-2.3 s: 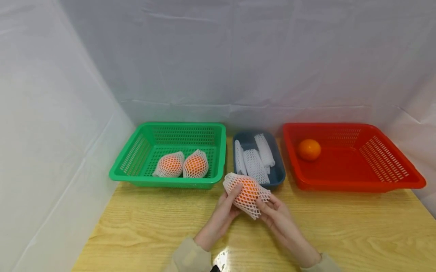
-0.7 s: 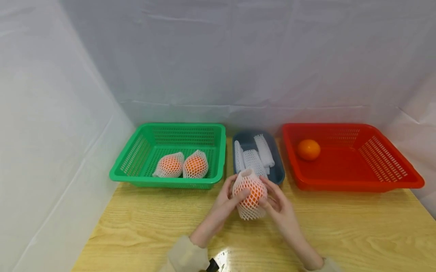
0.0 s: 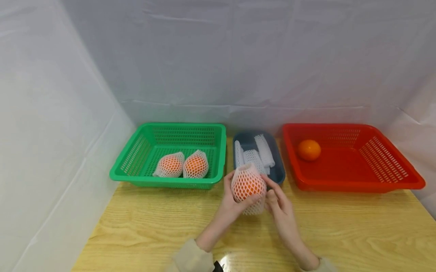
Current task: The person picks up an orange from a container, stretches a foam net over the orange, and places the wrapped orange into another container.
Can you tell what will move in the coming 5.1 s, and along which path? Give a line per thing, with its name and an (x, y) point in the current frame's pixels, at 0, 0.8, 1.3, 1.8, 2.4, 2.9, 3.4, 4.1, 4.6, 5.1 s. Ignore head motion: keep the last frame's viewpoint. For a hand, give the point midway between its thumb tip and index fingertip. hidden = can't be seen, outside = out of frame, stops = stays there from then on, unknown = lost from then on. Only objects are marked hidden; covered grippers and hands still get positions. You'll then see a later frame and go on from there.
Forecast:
orange in white foam net: (249, 187) (214, 164) (158, 142) (141, 150) (146, 160) (147, 161) (149, 163) (148, 163) (145, 166) (145, 166)
orange: (309, 150) (309, 150) (309, 150) (308, 150) (308, 152) (307, 154) (306, 155) (310, 153) (313, 147) (289, 155)
left hand: (241, 179) (209, 161) (154, 139) (136, 146) (142, 154) (143, 157) (143, 159) (146, 152) (178, 153) (228, 166)
right hand: (256, 182) (264, 170) (298, 145) (299, 147) (301, 149) (300, 151) (297, 154) (299, 150) (302, 144) (282, 151)

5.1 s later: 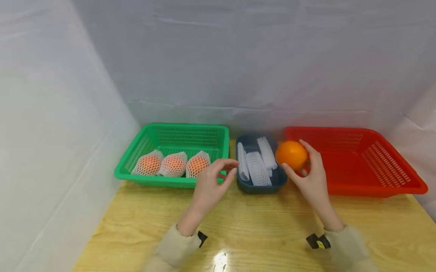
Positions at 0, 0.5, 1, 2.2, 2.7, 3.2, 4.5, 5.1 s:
orange: (292, 156) (269, 171) (260, 177) (256, 207) (254, 208) stops
white foam net: (258, 168) (258, 168) (258, 168) (258, 168) (258, 168) (258, 168) (256, 168) (262, 159)
left hand: (231, 166) (253, 172) (250, 167) (251, 203) (248, 206) (249, 206) (249, 204) (249, 195)
right hand: (285, 152) (264, 170) (256, 178) (251, 199) (250, 203) (250, 204) (255, 168) (261, 160)

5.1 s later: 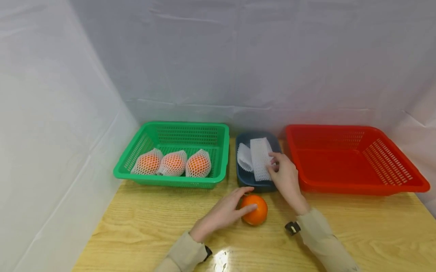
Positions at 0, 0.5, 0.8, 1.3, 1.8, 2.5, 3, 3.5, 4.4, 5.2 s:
white foam net: (262, 159) (265, 150) (263, 150) (261, 159) (252, 167) (259, 189) (239, 185) (249, 187) (253, 190) (253, 204)
left hand: (249, 194) (245, 183) (242, 176) (234, 167) (230, 164) (237, 170) unknown
right hand: (261, 159) (265, 153) (261, 158) (255, 168) (246, 178) (244, 174) (244, 180) (249, 179) (257, 181) (260, 194)

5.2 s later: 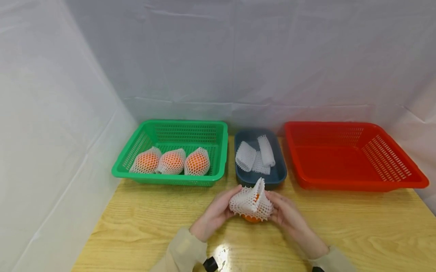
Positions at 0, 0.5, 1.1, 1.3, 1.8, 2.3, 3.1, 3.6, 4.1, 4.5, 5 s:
orange: (253, 209) (253, 209) (252, 212) (251, 212) (247, 207) (250, 201) (250, 197) (250, 197) (248, 197) (247, 196) (253, 195)
left hand: (238, 186) (238, 190) (235, 192) (234, 192) (230, 186) (234, 180) (238, 179) (237, 179) (239, 178) (238, 179) (243, 178)
right hand: (259, 192) (258, 193) (254, 200) (253, 200) (254, 193) (252, 190) (254, 184) (257, 186) (256, 187) (259, 184) (244, 192)

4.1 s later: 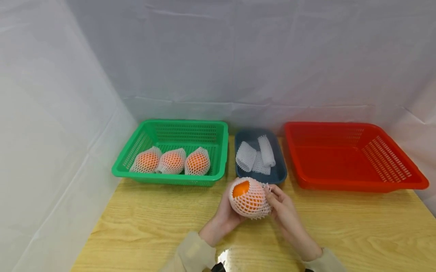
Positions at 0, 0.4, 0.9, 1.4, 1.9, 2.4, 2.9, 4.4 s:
orange: (248, 197) (247, 196) (253, 196) (261, 186) (255, 183) (249, 179) (239, 167) hidden
white foam net: (250, 198) (248, 197) (253, 196) (261, 187) (255, 184) (249, 179) (240, 167) hidden
left hand: (239, 178) (238, 179) (243, 178) (240, 174) (243, 174) (241, 170) (232, 161) unknown
right hand: (256, 187) (259, 185) (244, 192) (254, 180) (251, 177) (249, 177) (249, 171) unknown

